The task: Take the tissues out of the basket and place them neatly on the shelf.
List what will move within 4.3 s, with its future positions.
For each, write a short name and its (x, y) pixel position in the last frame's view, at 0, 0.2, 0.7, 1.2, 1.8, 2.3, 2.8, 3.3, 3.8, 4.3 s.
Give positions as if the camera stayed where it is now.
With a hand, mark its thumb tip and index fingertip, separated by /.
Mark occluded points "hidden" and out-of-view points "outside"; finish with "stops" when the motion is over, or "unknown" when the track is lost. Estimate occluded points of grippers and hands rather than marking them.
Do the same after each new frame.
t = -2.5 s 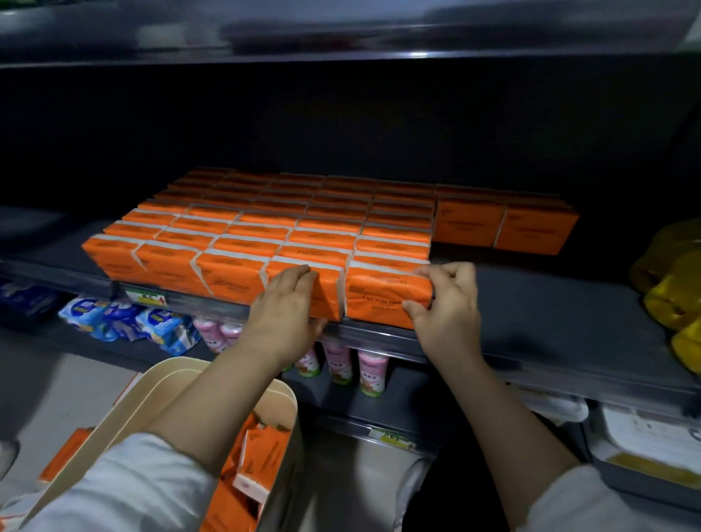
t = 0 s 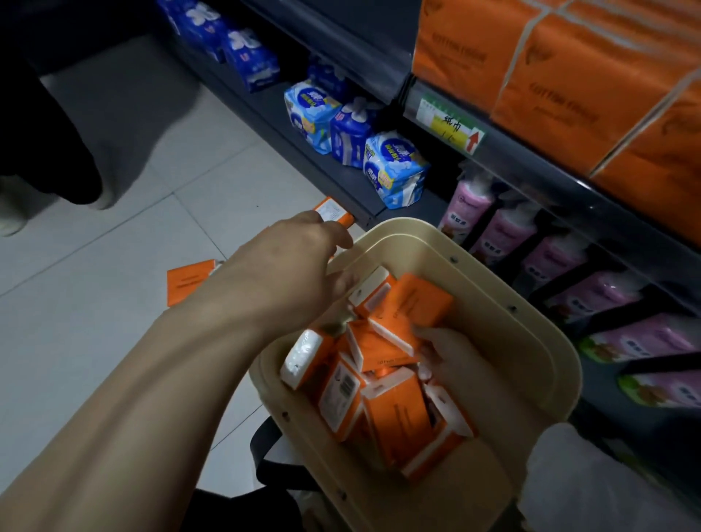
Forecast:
orange tissue pack: (411, 310) (385, 271) (327, 223) (321, 230) (403, 256) outside hidden outside outside outside
orange tissue pack: (378, 346) (378, 346) (378, 346) (382, 340) (494, 375) outside hidden outside outside outside
left hand: (365, 267)/(357, 233) (383, 271)/(349, 224) (328, 246)/(304, 174) (321, 250)/(305, 177) (399, 285)/(381, 219) outside unknown
right hand: (404, 326)/(406, 323) (387, 308)/(382, 281) (395, 316)/(400, 314) (386, 341)/(405, 328) (503, 379)/(502, 345) outside unknown

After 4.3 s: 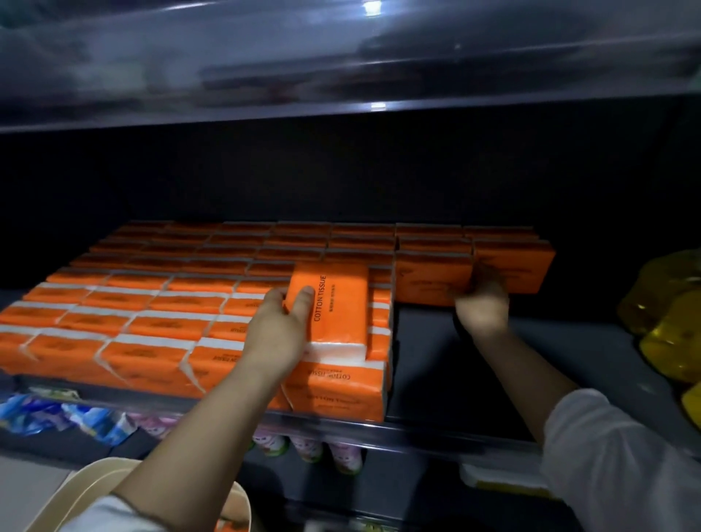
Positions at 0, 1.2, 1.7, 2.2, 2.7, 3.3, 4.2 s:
orange tissue pack: (331, 309) (469, 323) (433, 295) (434, 296) (425, 312) stops
left hand: (305, 280)/(305, 286) (334, 388)/(343, 311) (337, 378)/(345, 310) (335, 380)/(343, 311) (231, 454)/(259, 385) outside outside
right hand: (449, 287)/(462, 269) (496, 337)/(504, 312) (458, 307)/(464, 289) (435, 298)/(454, 277) (407, 337)/(409, 284) outside/(105, 506) outside

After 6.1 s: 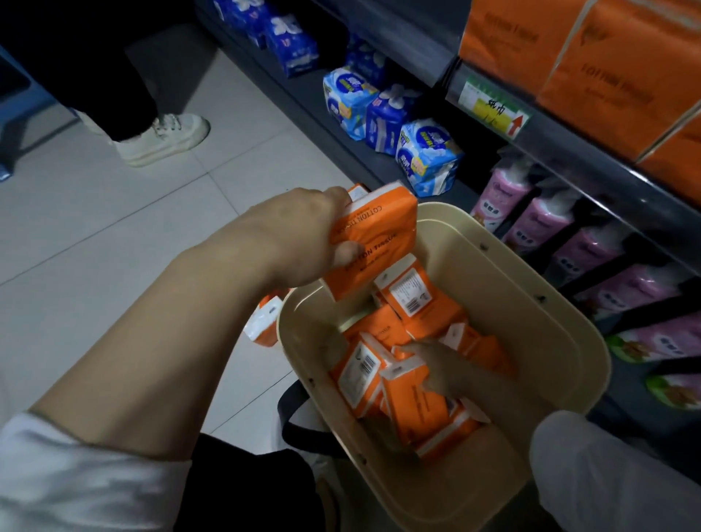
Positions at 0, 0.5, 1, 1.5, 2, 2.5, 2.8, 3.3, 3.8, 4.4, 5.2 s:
orange tissue pack: (370, 238) (389, 234) (560, 269) outside outside outside outside outside outside outside outside
orange tissue pack: hidden (455, 333) outside hidden hidden hidden hidden hidden hidden hidden hidden
left hand: (369, 243)/(354, 202) (383, 250)/(374, 205) outside/(698, 300) outside unknown

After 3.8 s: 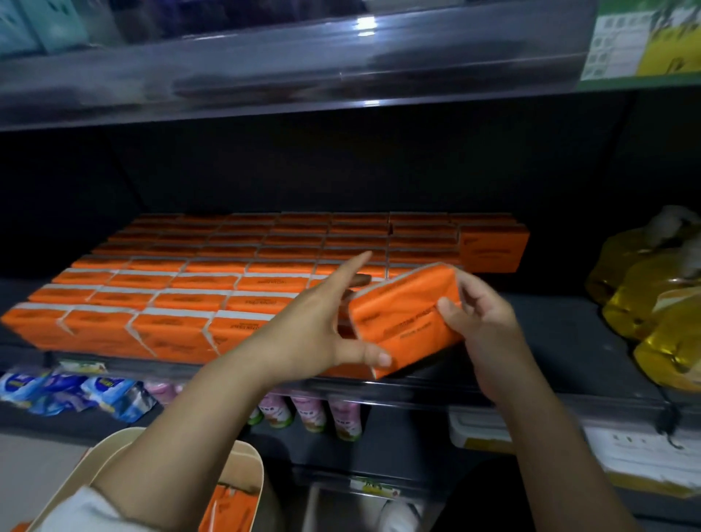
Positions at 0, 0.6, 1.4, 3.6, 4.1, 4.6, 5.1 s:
orange tissue pack: (405, 318) (429, 314) (425, 299) stops
orange tissue pack: outside outside outside outside outside outside (48, 456)
left hand: (392, 360)/(376, 246) (322, 343)/(337, 299) (235, 431)/(252, 403) outside outside outside outside
right hand: (433, 301)/(432, 268) (439, 323)/(458, 292) (437, 329)/(461, 293) outside unknown

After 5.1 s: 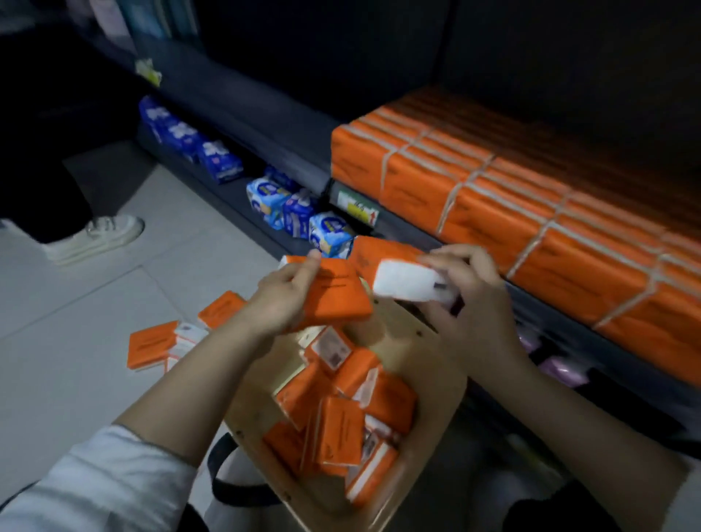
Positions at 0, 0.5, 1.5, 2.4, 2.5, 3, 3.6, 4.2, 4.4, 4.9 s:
orange tissue pack: (326, 291) (352, 239) (469, 299) (493, 341) (495, 341) (501, 338) (515, 364) (700, 373) (665, 354) (627, 354)
orange tissue pack: (400, 272) (452, 279) outside outside outside outside outside stops
left hand: (319, 251)/(328, 273) (426, 265)/(409, 243) (595, 340)/(644, 313) (632, 389)/(682, 366) (618, 384)/(684, 365) (624, 383)/(698, 363) (685, 417)/outside (678, 359)/outside (687, 349)/outside outside
right hand: (425, 295)/(413, 258) (492, 331)/(509, 270) outside outside outside outside outside outside outside outside

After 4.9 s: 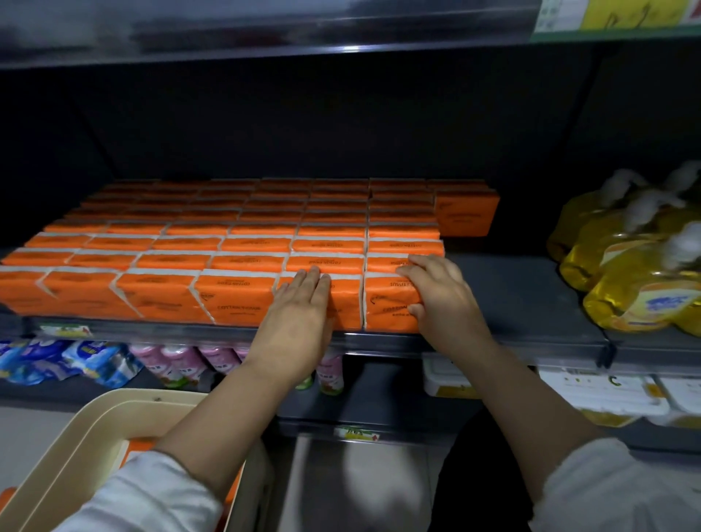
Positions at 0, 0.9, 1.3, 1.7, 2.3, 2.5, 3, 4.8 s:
orange tissue pack: (399, 302) (400, 307) (400, 306) (414, 286) (414, 286) hidden hidden hidden
orange tissue pack: hidden hidden hidden hidden (101, 486) (101, 486) (114, 479) outside
left hand: (332, 310)/(326, 262) (362, 296)/(375, 249) (371, 298)/(377, 251) (203, 373)/(208, 357) outside outside outside outside
right hand: (414, 311)/(400, 269) (444, 231)/(428, 240) (415, 265)/(423, 241) (297, 320)/(295, 284) (130, 465)/(125, 430) (110, 487)/(100, 453) (125, 475)/(110, 450) unknown

